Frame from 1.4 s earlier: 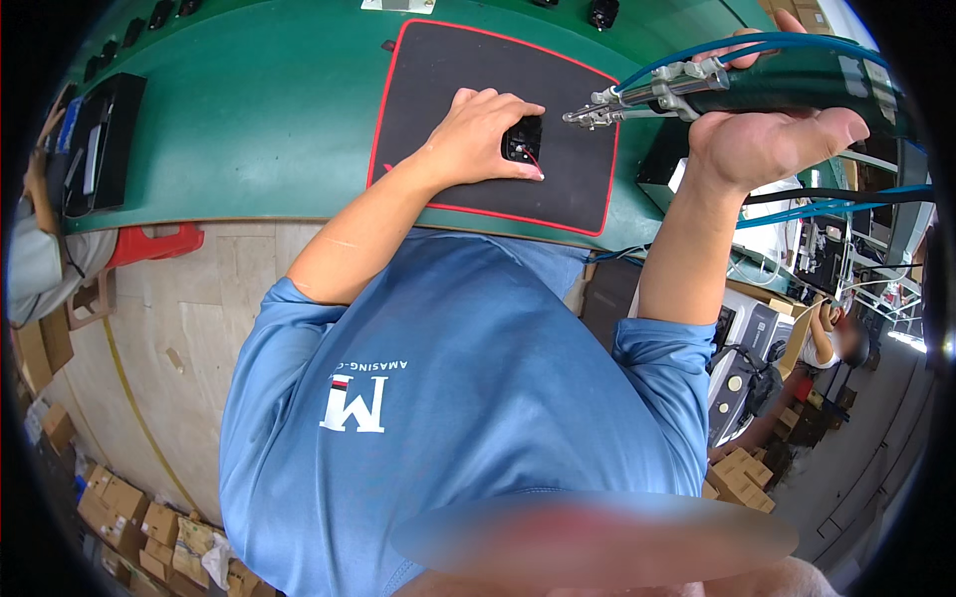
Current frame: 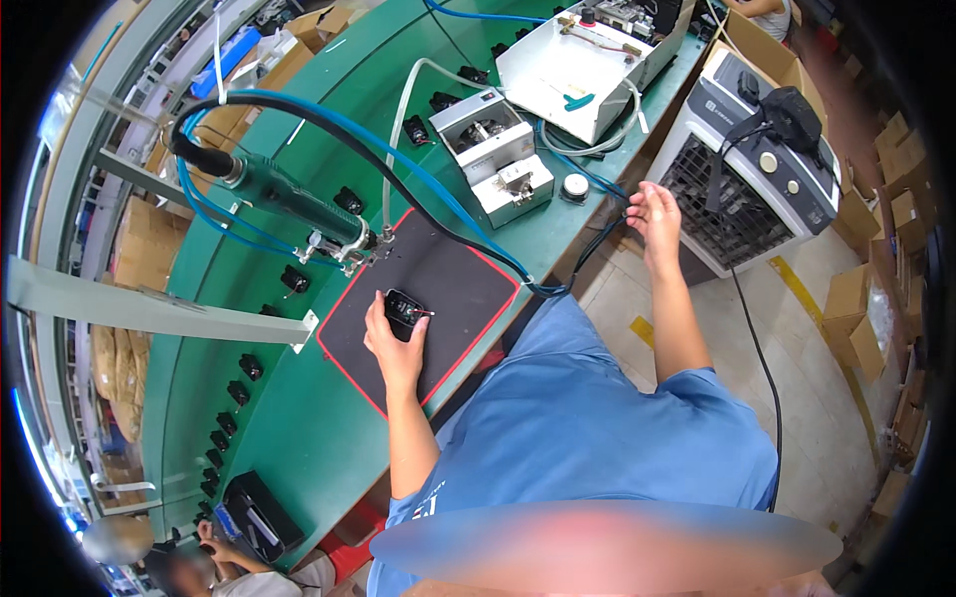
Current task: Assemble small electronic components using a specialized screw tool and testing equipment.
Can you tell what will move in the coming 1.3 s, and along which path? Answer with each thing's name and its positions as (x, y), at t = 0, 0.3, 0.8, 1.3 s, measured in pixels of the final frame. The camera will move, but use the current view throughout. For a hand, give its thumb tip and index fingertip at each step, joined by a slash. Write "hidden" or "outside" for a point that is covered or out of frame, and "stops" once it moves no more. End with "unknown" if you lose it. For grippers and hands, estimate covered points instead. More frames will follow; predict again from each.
coiled clear plastic tube: (605, 146) (605, 146) (617, 164) (595, 168)
left hand: (424, 322)/(377, 293) (407, 345)/(369, 318) (488, 374)/(502, 327) (640, 75)/(637, 65)
right hand: (648, 185)/(639, 183) (655, 115)/(654, 114) (624, 109)/(624, 110) (600, 139)/(603, 139)

